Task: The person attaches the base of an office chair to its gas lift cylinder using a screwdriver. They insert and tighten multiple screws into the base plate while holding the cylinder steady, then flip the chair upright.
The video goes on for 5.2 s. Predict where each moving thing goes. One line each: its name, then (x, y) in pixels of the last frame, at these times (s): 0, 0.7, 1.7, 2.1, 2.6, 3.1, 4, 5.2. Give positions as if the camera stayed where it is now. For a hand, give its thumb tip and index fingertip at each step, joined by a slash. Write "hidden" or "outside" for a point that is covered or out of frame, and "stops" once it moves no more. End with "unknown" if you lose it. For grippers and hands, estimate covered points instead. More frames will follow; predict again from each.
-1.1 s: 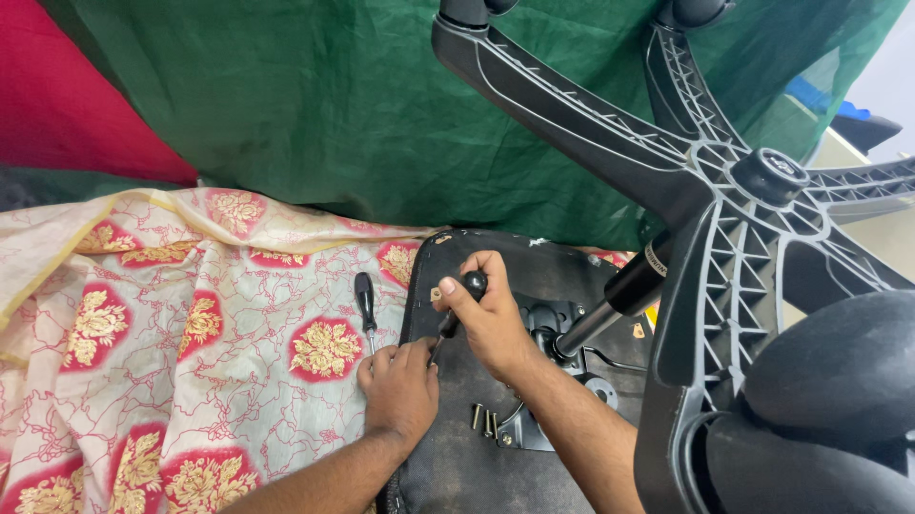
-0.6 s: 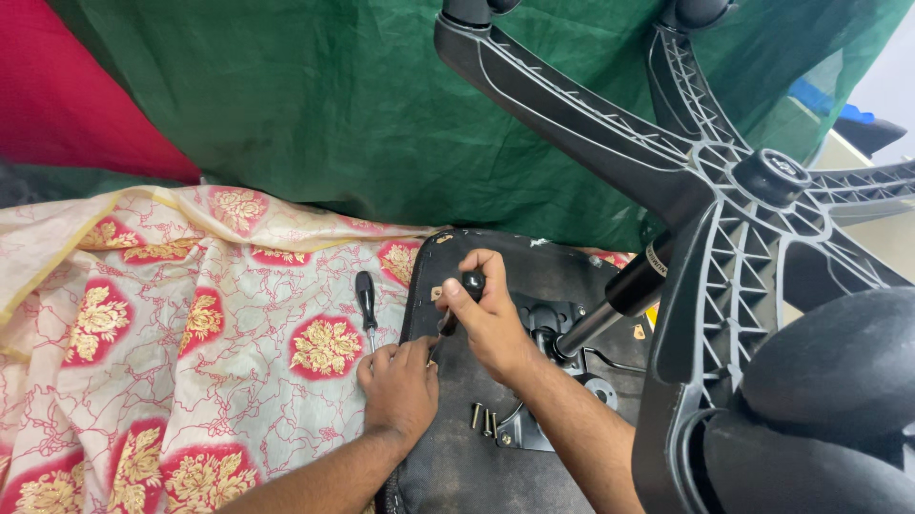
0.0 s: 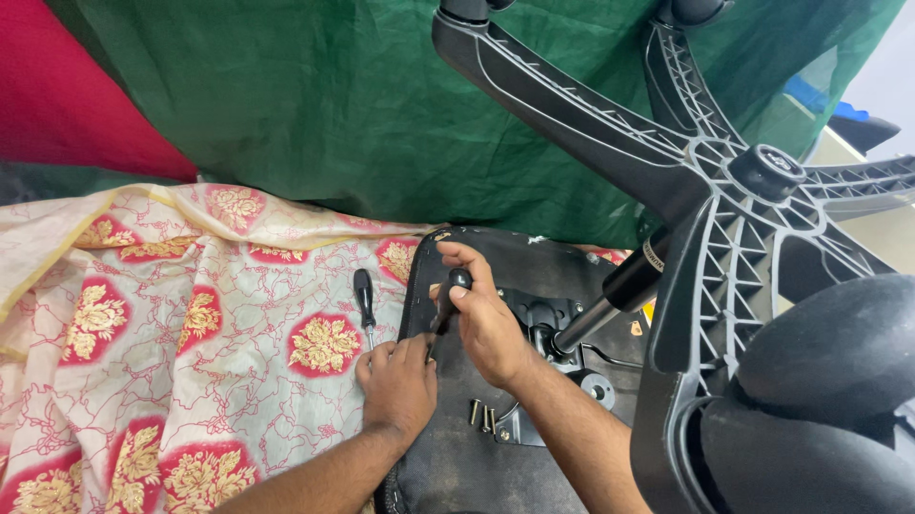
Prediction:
right hand: (448, 293)/(444, 257) (436, 286)/(448, 269) (436, 291)/(448, 273) (449, 296)/(453, 266) (446, 303)/(448, 273) (449, 321)/(438, 291) (435, 289)/(456, 285) (443, 292)/(468, 292)

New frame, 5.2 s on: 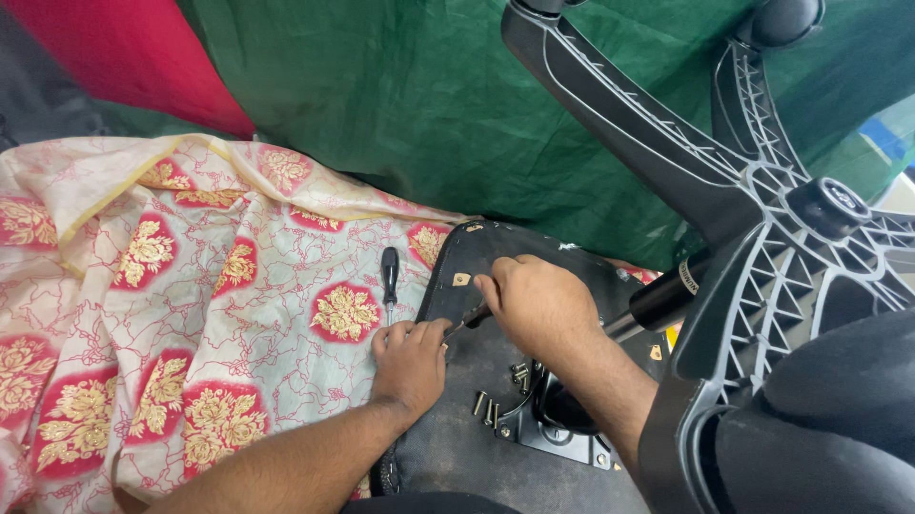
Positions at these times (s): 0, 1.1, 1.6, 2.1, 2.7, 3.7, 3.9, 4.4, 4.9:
black-handled flathead screwdriver: (478, 314) (475, 312) (472, 316) (509, 299) (583, 324) (566, 320) (556, 327) (492, 358) (497, 368)
metal screw: (479, 403) (479, 403) (479, 403) (479, 403) hidden (465, 382) (458, 329) (473, 362) (476, 364)
left hand: (442, 350)/(445, 323) (441, 348)/(443, 321) (440, 348)/(444, 322) (443, 361)/(446, 326) (480, 442)/(487, 406) (470, 387)/(473, 375) (464, 333)/(466, 320) (476, 370)/(469, 348) (471, 385)/(468, 354)
right hand: (478, 284)/(503, 289) (486, 316)/(485, 290) (468, 306)/(494, 301) (519, 286)/(535, 275) (615, 320)/(628, 316) (599, 316)/(605, 312) (588, 319)/(593, 316) (485, 403)/(516, 380) (472, 408)/(508, 394)

